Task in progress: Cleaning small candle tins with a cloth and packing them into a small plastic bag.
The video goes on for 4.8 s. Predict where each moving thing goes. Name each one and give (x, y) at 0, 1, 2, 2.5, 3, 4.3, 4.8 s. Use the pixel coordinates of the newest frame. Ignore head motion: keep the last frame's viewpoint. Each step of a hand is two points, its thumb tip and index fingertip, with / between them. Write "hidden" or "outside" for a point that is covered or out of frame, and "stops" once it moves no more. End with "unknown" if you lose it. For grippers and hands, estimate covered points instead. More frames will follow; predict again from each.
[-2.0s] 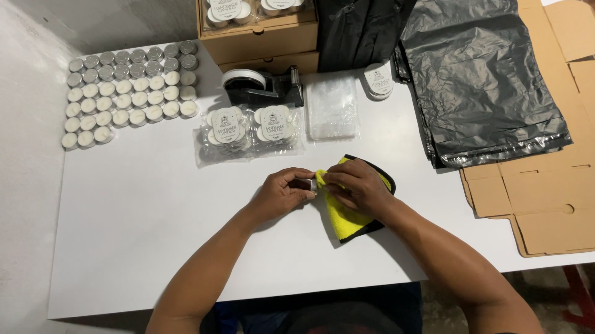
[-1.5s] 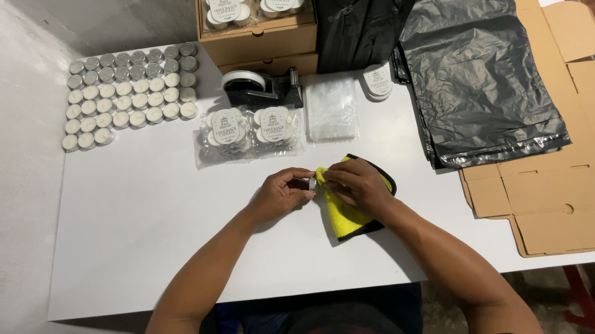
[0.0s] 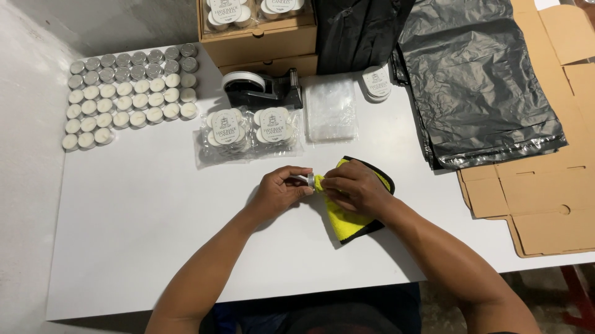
left hand: (310, 197)/(310, 177) (315, 199)/(315, 177) (312, 198)/(312, 179) (312, 193)/(312, 173) (313, 198)/(314, 178) (315, 195)/(316, 166) (316, 194)/(317, 170)

